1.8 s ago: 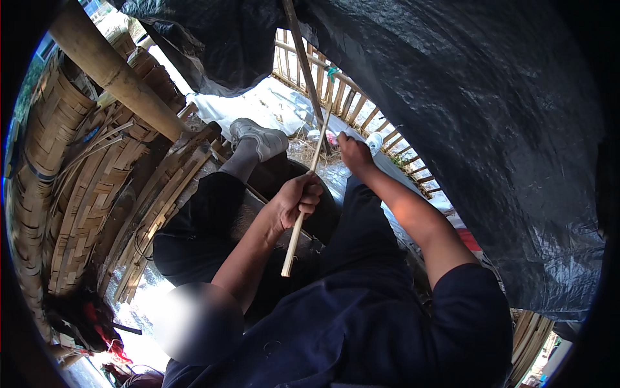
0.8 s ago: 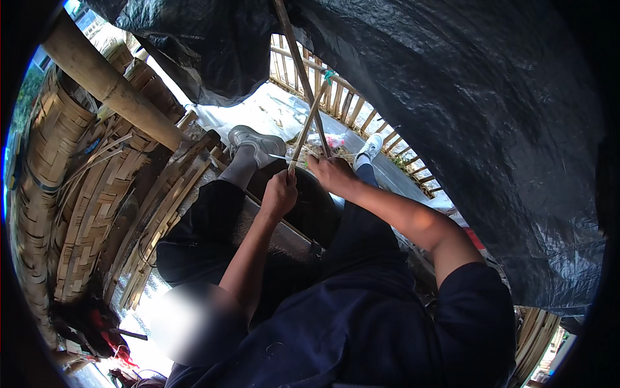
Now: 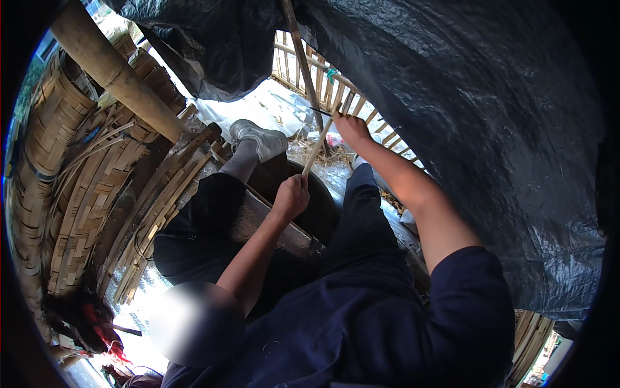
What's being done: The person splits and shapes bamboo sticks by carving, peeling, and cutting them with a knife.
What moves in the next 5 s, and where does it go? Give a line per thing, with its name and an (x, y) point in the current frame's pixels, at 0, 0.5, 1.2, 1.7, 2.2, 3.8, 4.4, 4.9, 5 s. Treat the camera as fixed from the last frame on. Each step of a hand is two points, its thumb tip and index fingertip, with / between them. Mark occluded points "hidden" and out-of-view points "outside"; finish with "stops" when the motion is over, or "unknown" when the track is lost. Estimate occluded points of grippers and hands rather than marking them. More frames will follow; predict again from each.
thin pale bamboo stick: (316, 149) (320, 140) (313, 171) (281, 173) (285, 182) (282, 177) (278, 174) (285, 177) (294, 175)
green-handled knife: (326, 113) (337, 122) (352, 135) (326, 171) hidden hidden (304, 189) hidden hidden
left hand: (305, 173)/(302, 184) (306, 169)/(303, 180) (295, 169)/(290, 167) (275, 165)/(276, 161) (247, 158)/(261, 180) (226, 157)/(238, 176) (231, 153)/(245, 174) (239, 151)/(249, 175) (247, 147)/(254, 171)
right hand: (339, 124)/(339, 121) (347, 112)/(348, 107) (343, 139)/(341, 147) (323, 173)/(325, 174) (324, 179)/(321, 189) (315, 201)/(319, 199) (316, 206)/(320, 202) stops

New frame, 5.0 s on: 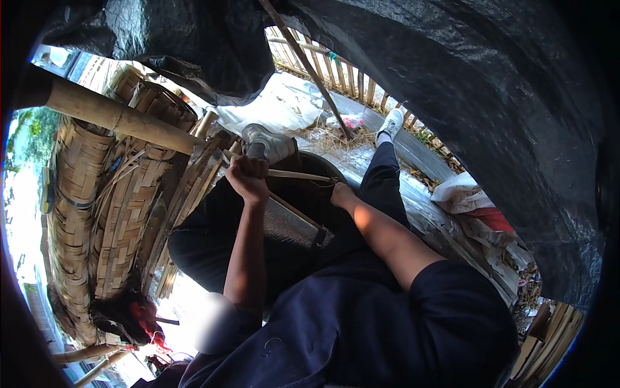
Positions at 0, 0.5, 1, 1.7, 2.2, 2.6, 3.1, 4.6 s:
thin pale bamboo stick: (278, 174) (301, 164) (324, 146) (307, 142) (296, 156) (304, 157) stops
left hand: (228, 158)/(242, 176) (258, 132)/(267, 154) (286, 108)/(292, 130) (277, 106)/(285, 131) (261, 125)/(274, 151) (280, 123)/(291, 151) stops
right hand: (334, 194)/(336, 189) (331, 192)/(334, 186) (335, 187)/(337, 187) (337, 187)/(339, 186) (333, 185)/(336, 181) (335, 184)/(336, 184) (335, 181)/(336, 183) (332, 179)/(337, 183)

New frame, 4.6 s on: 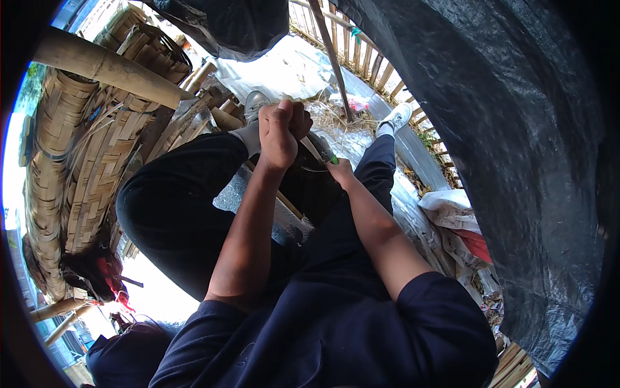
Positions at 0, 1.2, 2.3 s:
left hand: (282, 97)/(287, 130) (275, 98)/(280, 127) (290, 108)/(284, 137)

